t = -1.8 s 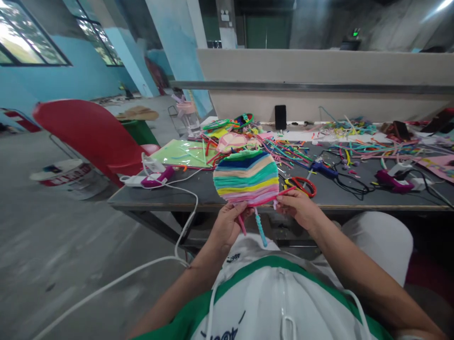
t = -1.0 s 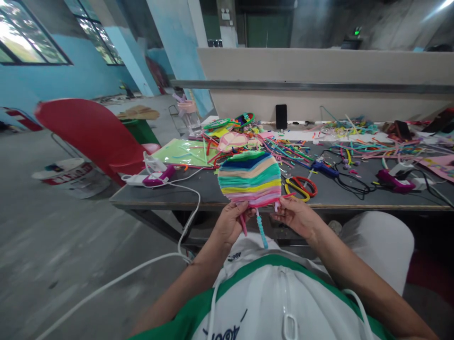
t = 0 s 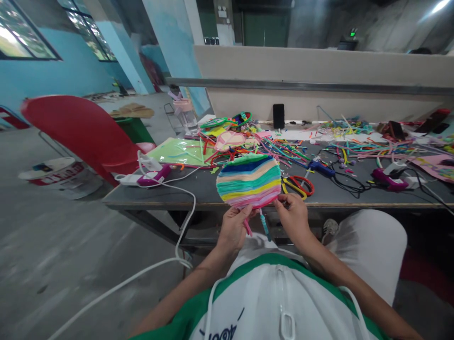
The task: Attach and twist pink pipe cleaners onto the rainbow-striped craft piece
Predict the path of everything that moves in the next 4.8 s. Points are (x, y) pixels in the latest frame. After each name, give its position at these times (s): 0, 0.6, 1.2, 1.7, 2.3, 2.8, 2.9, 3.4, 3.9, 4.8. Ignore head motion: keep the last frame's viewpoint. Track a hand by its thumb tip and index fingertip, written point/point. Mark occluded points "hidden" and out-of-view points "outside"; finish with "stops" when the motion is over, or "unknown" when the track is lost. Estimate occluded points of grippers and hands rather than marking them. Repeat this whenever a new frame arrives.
rainbow-striped pipe cleaner fan: (249, 181) (252, 184) (255, 186) (257, 188) (267, 197) (264, 199) (255, 192) (255, 187) (259, 187) (264, 189)
left hand: (252, 205)/(251, 201) (251, 206)/(250, 203) (254, 207)/(253, 205) (255, 208)/(256, 206) (255, 218)/(259, 214) (254, 216)/(257, 212) (252, 213)/(255, 211) (253, 208)/(252, 207) (257, 206)/(258, 206) (258, 211)/(258, 215)
right hand: (275, 201)/(276, 201) (275, 204)/(279, 208) (279, 207)/(279, 203) (282, 209)/(278, 208) (281, 221)/(276, 217) unknown

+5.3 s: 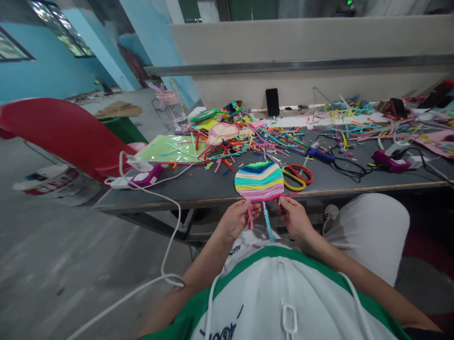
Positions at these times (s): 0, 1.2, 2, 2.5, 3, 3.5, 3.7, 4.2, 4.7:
rainbow-striped pipe cleaner fan: (260, 181) (258, 182) (244, 206) (242, 210) (245, 211) (252, 190) (245, 189) (247, 182) (248, 183)
scissors with red and yellow handles: (292, 174) (292, 174) (292, 174) (289, 175) (314, 171) (319, 187) (313, 195) (292, 201) (291, 204)
right hand: (280, 198)/(279, 200) (279, 197)/(277, 199) (309, 191)/(299, 194) (297, 180)/(295, 171) (309, 183)/(301, 168) (311, 187)/(299, 177) (303, 193)/(288, 189) (279, 213)/(279, 197) (280, 215)/(281, 201)

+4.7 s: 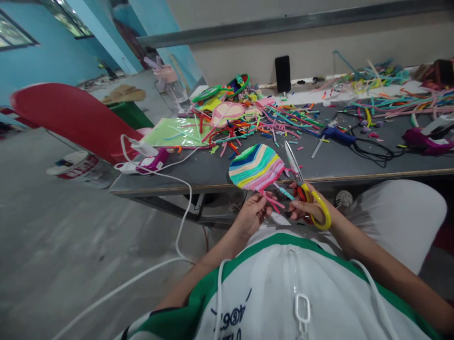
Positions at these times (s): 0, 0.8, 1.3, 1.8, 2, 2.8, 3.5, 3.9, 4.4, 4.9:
rainbow-striped pipe cleaner fan: (256, 168) (257, 169) (256, 169) (257, 168) (251, 169) (280, 151) (281, 160) (283, 161) (279, 164) (283, 165)
scissors with red and yellow handles: (306, 192) (308, 191) (308, 191) (322, 181) (321, 168) (334, 180) stops
left hand: (268, 198)/(271, 195) (265, 197)/(263, 198) (265, 195)/(261, 198) (262, 189)/(256, 199) (255, 189)/(251, 198) (255, 183)/(253, 180) (258, 190)/(258, 191) (261, 195)/(260, 191) (255, 191)/(255, 189) (256, 190)/(256, 185)
right hand: (292, 203)/(292, 188) (295, 201)/(295, 186) (295, 202)/(294, 187) (310, 187)/(311, 174) (324, 175)/(327, 159) (291, 175)/(283, 172) (282, 189)/(279, 187) (286, 188)/(282, 183) (279, 191)/(277, 188) (279, 192)/(277, 190)

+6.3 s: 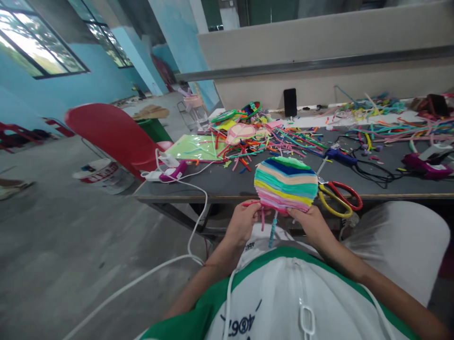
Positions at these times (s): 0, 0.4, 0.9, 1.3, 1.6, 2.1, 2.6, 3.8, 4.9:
rainbow-striped pipe cleaner fan: (286, 184) (287, 185) (285, 185) (283, 185) (278, 186) (278, 189) (274, 189) (275, 187) (294, 167)
left hand: (263, 204)/(264, 204) (265, 202)/(267, 204) (267, 209)/(266, 207) (267, 204)/(271, 204) (267, 201)/(267, 201) (284, 216)/(285, 216) (285, 216)/(286, 214) (252, 207)/(263, 202) (279, 180)/(278, 174)
right hand: (287, 208)/(284, 204) (289, 208)/(286, 202) (290, 208)/(287, 203) (288, 206)/(284, 201) (294, 203)/(290, 207) (293, 207)/(295, 219) (293, 205)/(292, 215) (295, 204)/(291, 210) (321, 184)/(311, 185)

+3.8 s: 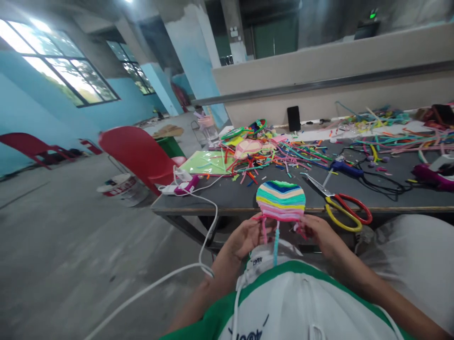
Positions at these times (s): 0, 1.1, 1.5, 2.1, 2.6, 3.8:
rainbow-striped pipe cleaner fan: (281, 200) (298, 181) (295, 185) (293, 186) (292, 187) (286, 194)
left hand: (258, 220)/(270, 215) (284, 194)/(283, 187) (285, 205)/(282, 194) (280, 202)/(280, 198) (280, 210)/(277, 204) (277, 209)/(275, 209)
right hand: (301, 217)/(297, 223) (324, 197)/(315, 198) (318, 203)/(310, 199) (316, 204)/(309, 200) (313, 204)/(306, 199) (306, 208)/(300, 207)

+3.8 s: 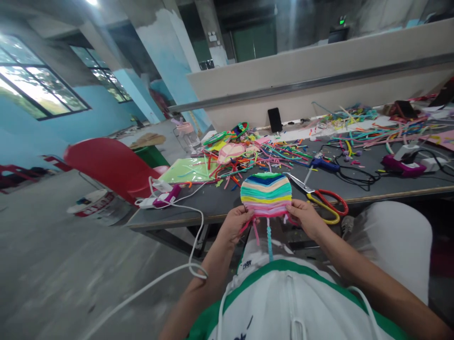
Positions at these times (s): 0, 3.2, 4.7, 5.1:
rainbow-striped pipe cleaner fan: (266, 195) (271, 193) hidden (254, 197)
long light pink pipe cleaner: hidden hidden (233, 160) (255, 190)
left hand: (258, 211)/(257, 211) (245, 160)/(247, 159) (237, 183)/(235, 185) (243, 196)/(243, 197)
right hand: (286, 207)/(281, 206) (288, 206)/(293, 193) unknown

